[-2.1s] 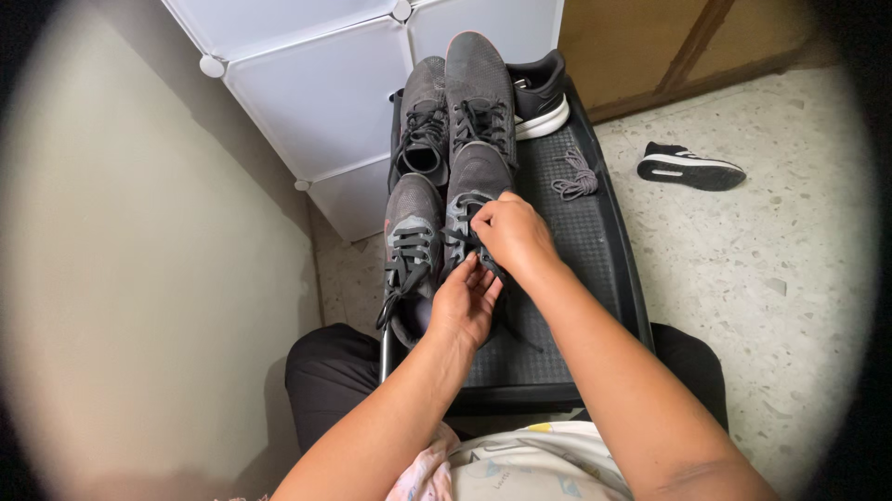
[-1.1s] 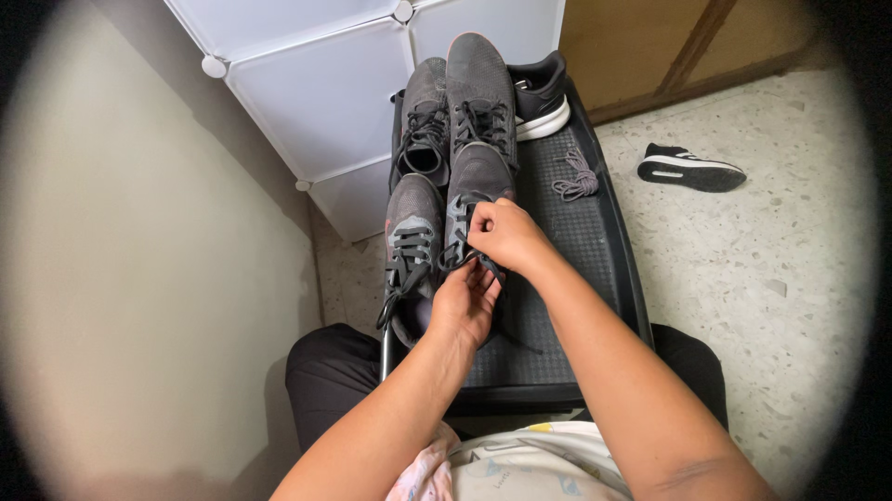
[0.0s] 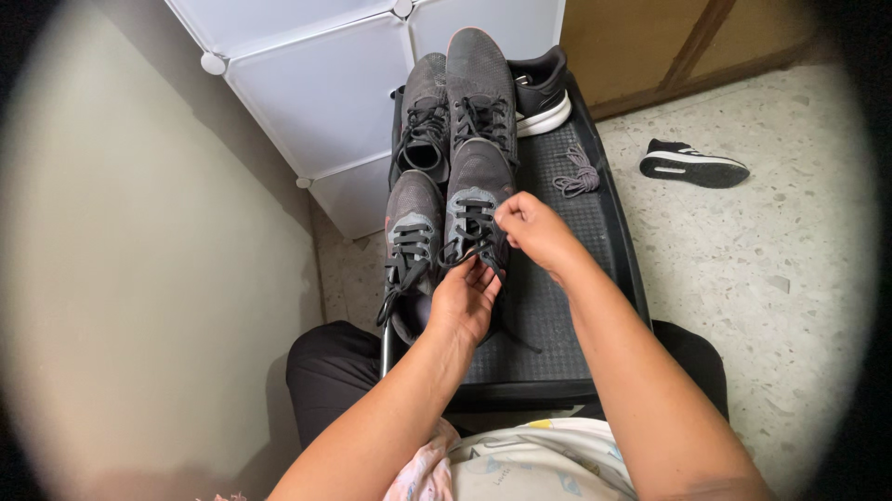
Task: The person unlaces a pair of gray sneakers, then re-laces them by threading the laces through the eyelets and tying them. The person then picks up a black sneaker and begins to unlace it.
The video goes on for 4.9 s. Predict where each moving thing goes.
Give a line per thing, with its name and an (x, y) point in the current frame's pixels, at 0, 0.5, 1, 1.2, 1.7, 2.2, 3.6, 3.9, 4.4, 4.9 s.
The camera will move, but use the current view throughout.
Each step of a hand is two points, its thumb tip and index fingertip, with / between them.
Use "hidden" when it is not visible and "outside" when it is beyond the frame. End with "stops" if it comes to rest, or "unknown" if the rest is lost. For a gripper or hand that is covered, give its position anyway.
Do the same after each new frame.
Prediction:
black shoelace: (475, 239) (477, 241) (482, 244) (481, 244) (477, 241) (476, 244) (484, 245) (482, 246) (478, 251) (466, 255)
left hand: (470, 255)/(479, 255) (468, 252)/(478, 251) (470, 252)/(480, 251) (471, 255)/(482, 254) (481, 266)/(485, 257) (467, 268)/(458, 261) (479, 256)/(482, 251) (468, 262)/(478, 258) (473, 267)/(472, 270) (472, 268)/(477, 259)
right hand: (494, 215)/(495, 217) (483, 263)/(488, 263) (505, 292)/(510, 289) (502, 267)/(507, 269) (483, 263)/(506, 255) (486, 259)/(506, 255) (498, 258)/(512, 247) (497, 261)/(510, 248) (507, 230)/(508, 221) (476, 243)/(477, 238)

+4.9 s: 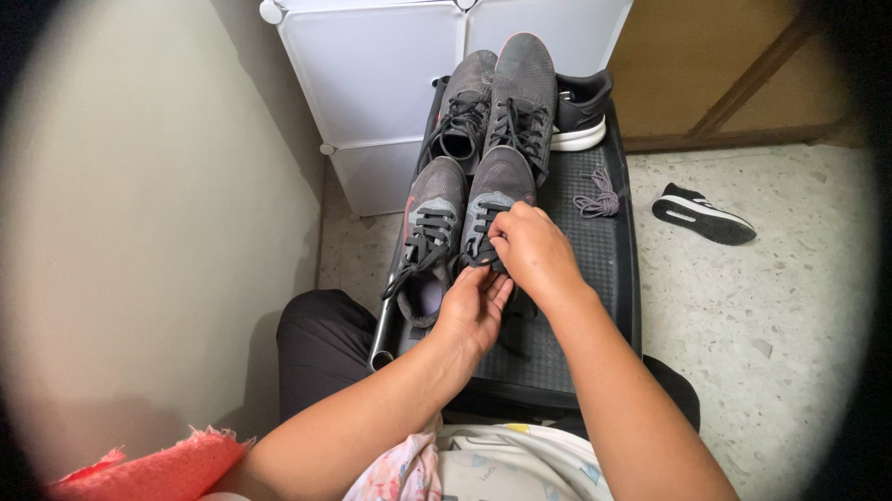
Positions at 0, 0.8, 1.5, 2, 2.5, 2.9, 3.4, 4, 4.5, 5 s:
left hand: (482, 266)/(489, 258) (465, 258)/(489, 252) (465, 259)/(491, 256) (465, 259)/(490, 255) (466, 260)/(488, 254) (466, 262)/(489, 255) (466, 262)/(487, 253) (470, 267)/(494, 261) (474, 267)/(491, 261) (492, 278)/(499, 268)
right hand: (496, 241)/(498, 236) (492, 240)/(494, 237) (514, 224)/(516, 221) (481, 239)/(479, 229) (467, 240)/(463, 233) (522, 222)/(523, 220) (518, 254)/(519, 251) (513, 262)/(510, 251) (510, 269)/(526, 251) (502, 273)/(524, 247)

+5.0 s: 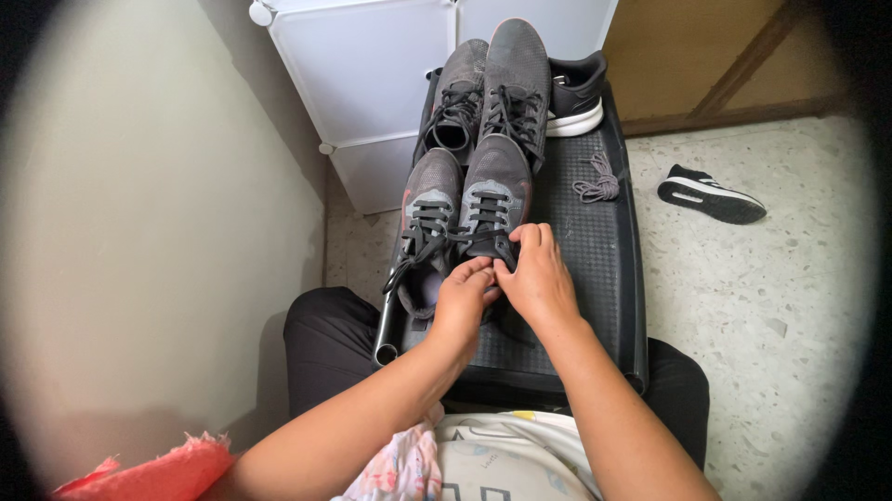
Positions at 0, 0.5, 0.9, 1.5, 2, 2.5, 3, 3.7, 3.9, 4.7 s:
gray sneaker: (489, 223) (492, 221) (496, 222) (495, 220) (497, 225) (507, 240) (505, 240) (512, 249) stops
black shoelace: (486, 232) (486, 232) (493, 234) (494, 232) (505, 244) (505, 244) (505, 244) (525, 249) (530, 255) (532, 230)
left hand: (488, 269)/(495, 259) (460, 248)/(452, 253) (487, 260)/(477, 262) (496, 271)/(494, 280) (482, 265)/(482, 218) (488, 242)/(489, 200) (488, 270)/(482, 217) (512, 223)/(530, 194) (524, 218)/(547, 187) (516, 158)/(527, 139)
right hand: (498, 264)/(519, 236) (502, 259)/(522, 238) (505, 256)/(521, 238) (504, 257)/(519, 237) (500, 258)/(521, 229) (515, 260)/(526, 232) (526, 269)/(527, 223) (543, 249)/(536, 242) (558, 225)/(540, 219) (571, 175)/(559, 167)

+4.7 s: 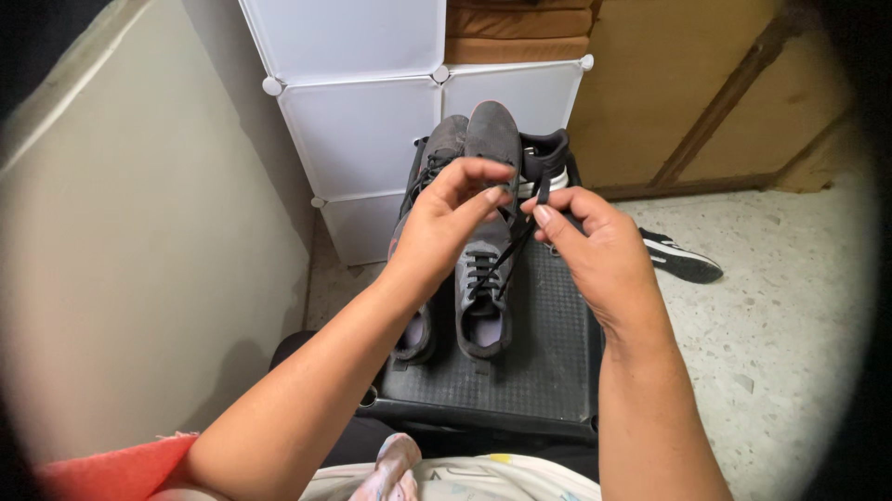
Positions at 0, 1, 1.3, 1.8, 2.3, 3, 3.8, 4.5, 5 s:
black shoelace: (505, 256) (497, 257) (495, 270) (480, 289) (475, 290) (472, 290) (471, 289) (470, 282) (470, 280)
left hand: (493, 199)/(503, 184) (477, 300)/(487, 302) (463, 298)/(483, 296) (461, 275)/(490, 279) (460, 275)/(485, 274) (459, 269)/(480, 269) (460, 287)/(482, 287) stops
right hand: (539, 215)/(529, 208) (534, 225)/(524, 221) (557, 249)/(549, 240) (589, 363)/(572, 365) (501, 324)/(504, 331) (474, 343)/(474, 348) (489, 372)/(484, 383) (498, 281)/(500, 275) (485, 278)/(488, 272)

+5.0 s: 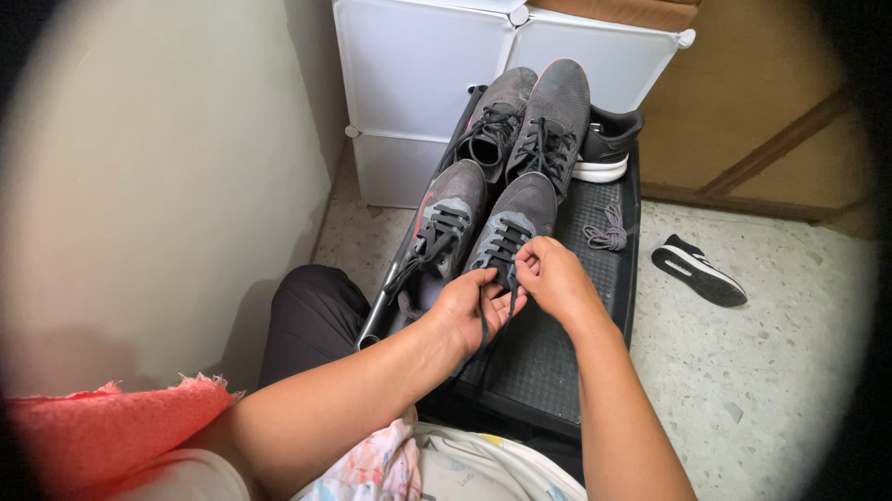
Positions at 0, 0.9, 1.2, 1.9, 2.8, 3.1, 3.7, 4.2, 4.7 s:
right hand: (519, 266)/(522, 261) (519, 268)/(521, 261) (521, 264)/(524, 258) (529, 251)/(525, 246) stops

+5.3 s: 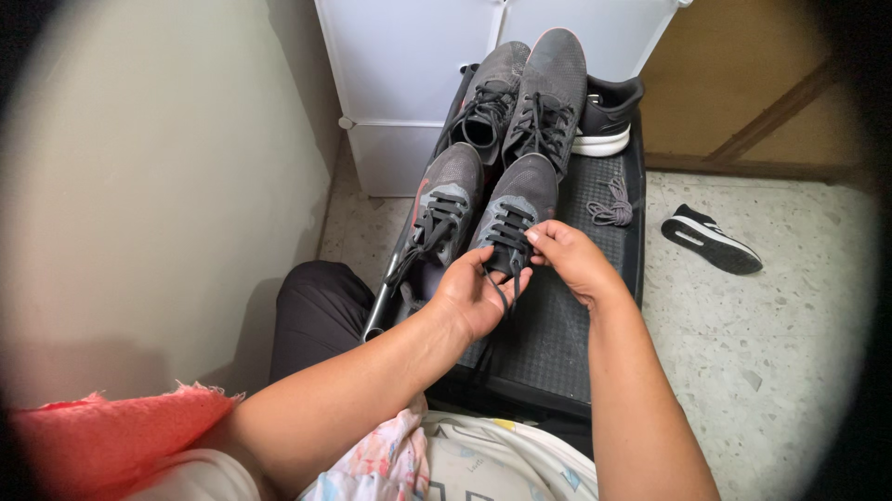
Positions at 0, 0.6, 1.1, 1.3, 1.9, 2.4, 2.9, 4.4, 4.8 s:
right hand: (529, 233)/(523, 239) (531, 235)/(525, 237) (537, 231)/(533, 224) (529, 231)/(528, 225) (531, 226)/(527, 227) (531, 230)/(530, 227) (534, 226)/(531, 227) (542, 221)/(539, 225) (535, 206)/(532, 203)

